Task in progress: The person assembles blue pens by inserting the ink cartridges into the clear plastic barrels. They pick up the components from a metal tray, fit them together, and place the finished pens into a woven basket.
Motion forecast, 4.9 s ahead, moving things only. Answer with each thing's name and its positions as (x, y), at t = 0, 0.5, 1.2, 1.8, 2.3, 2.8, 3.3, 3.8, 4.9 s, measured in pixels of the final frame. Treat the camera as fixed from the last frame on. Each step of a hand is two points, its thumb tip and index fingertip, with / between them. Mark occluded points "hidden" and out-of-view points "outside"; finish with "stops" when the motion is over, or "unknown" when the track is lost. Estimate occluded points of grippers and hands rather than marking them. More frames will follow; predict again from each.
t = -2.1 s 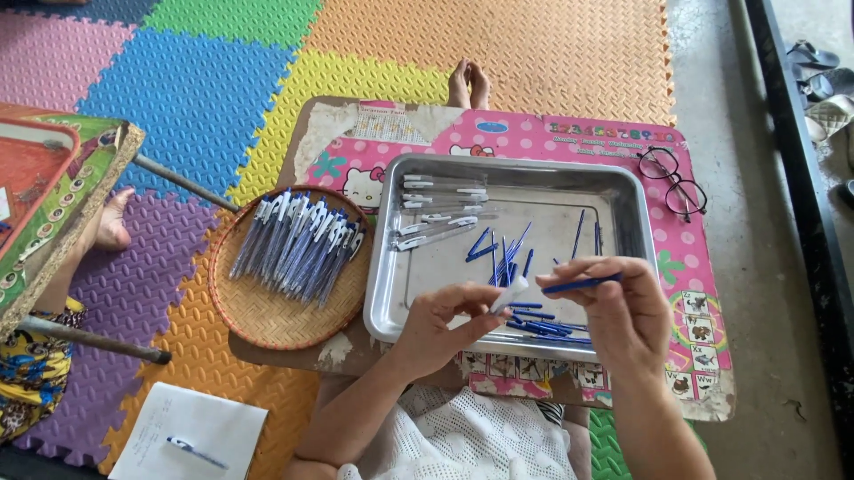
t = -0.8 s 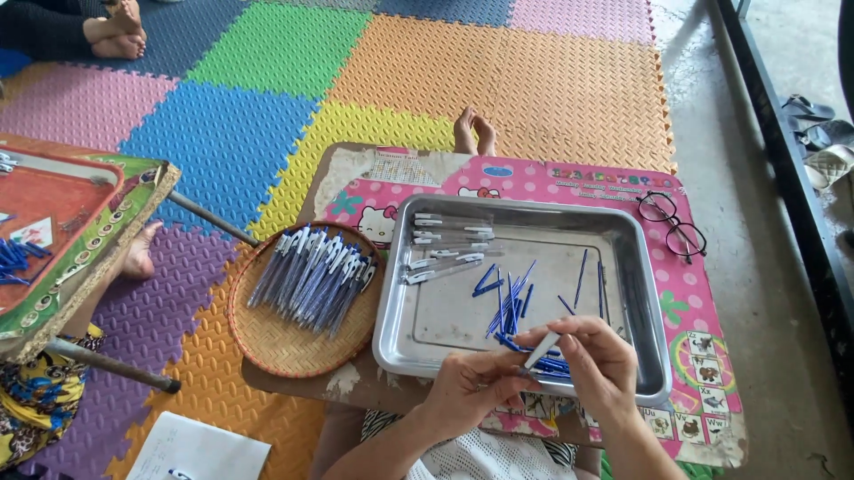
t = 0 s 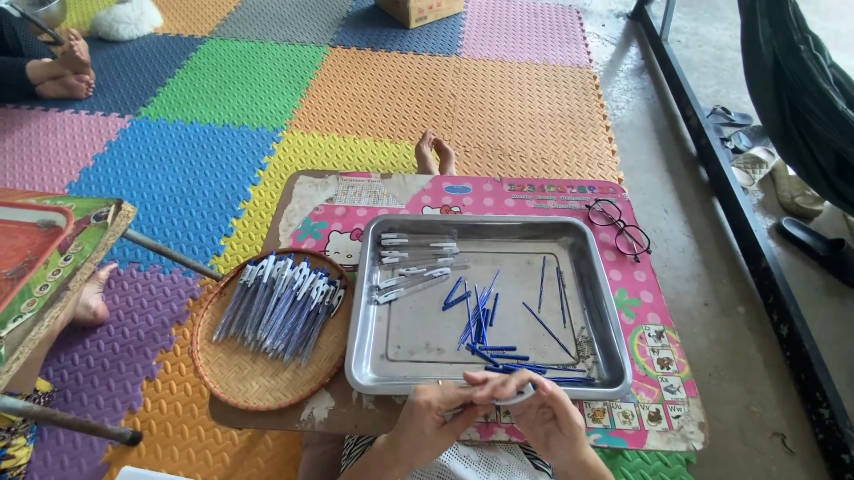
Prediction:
clear pen barrel with white clip: (514, 396) (523, 423) (514, 408) (239, 294) (260, 282) (242, 302) stops
short blue plastic tube: (452, 292) (452, 292) (452, 292) (452, 292) (452, 292) (452, 292) (467, 299) (437, 340) (461, 354)
blue ink cartridge: hidden hidden hidden hidden hidden hidden hidden (484, 318) (561, 342)
left hand: (487, 410)/(496, 391) (482, 435)/(492, 413) (481, 431)/(491, 403) (235, 306)/(226, 294) (263, 283)/(257, 267) (428, 288)/(449, 270) (461, 316)/(473, 291) (432, 363)/(441, 326) (462, 366)/(469, 344)
right hand: (538, 381)/(501, 398) (553, 410)/(520, 430) (492, 421)/(505, 358) (555, 345)/(559, 314) (536, 361)/(531, 333) (542, 369)/(564, 338) (534, 368)/(538, 342) (474, 333)/(464, 327) (565, 345)/(564, 333)

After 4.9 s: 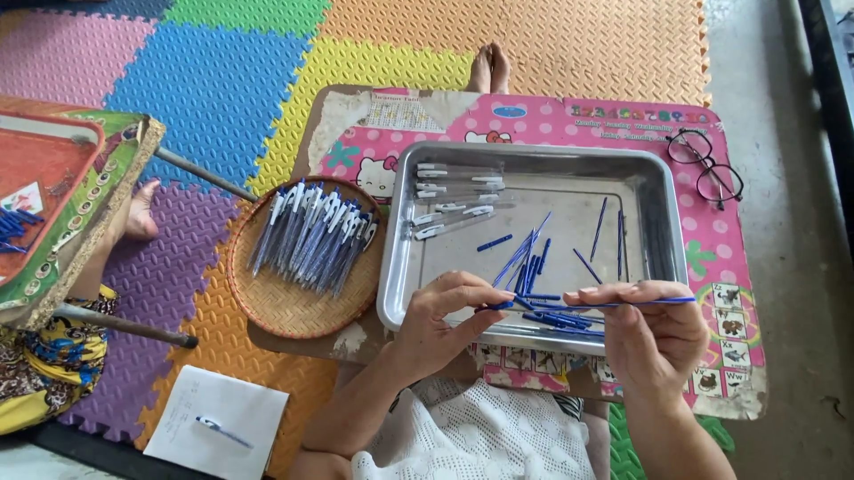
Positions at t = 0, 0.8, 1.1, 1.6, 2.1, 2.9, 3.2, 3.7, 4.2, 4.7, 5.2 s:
blue ink cartridge: (621, 304) (611, 296) (606, 299) (629, 305) (683, 301) (716, 330) (710, 328) (638, 352) (658, 364) (610, 351) (606, 336)
left hand: (497, 318)/(508, 295) (444, 239)/(446, 229) (441, 245)/(451, 227) (516, 252)/(517, 239) (561, 268)/(570, 260) (571, 305)/(574, 293) (584, 292)/(581, 284) (553, 315)/(565, 304) (539, 339)/(549, 320) (551, 341)/(562, 333) (480, 266)/(487, 260)
right hand: (625, 308)/(626, 295) (620, 295)/(645, 254) (616, 298)/(613, 280) (625, 303)/(624, 278) (678, 312)/(669, 294) (716, 338)/(704, 326) (707, 337)/(694, 322) (644, 364)/(627, 340) (660, 368)/(679, 365) (606, 353)/(615, 349) (611, 339)/(608, 329)

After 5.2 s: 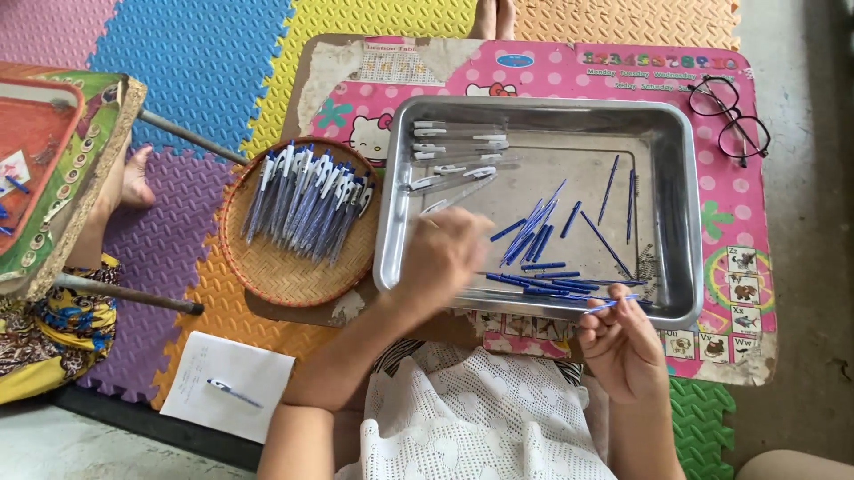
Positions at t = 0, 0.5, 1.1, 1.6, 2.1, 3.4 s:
blue ink cartridge: (614, 304) (624, 303) (606, 293) (581, 331) hidden hidden
clear pen barrel with white clip: (455, 196) (466, 206) (518, 281) (522, 348) (479, 300) (451, 258)
left hand: (482, 233)/(489, 226) (458, 211)/(455, 192) (530, 283)/(533, 272) (516, 362)/(536, 343) (482, 302)/(498, 284) (448, 253)/(461, 228)
right hand: (618, 307)/(616, 298) (634, 305)/(630, 296) (622, 301)/(627, 292) (567, 346)/(583, 303) (544, 328)/(538, 283) (531, 225)/(528, 215)

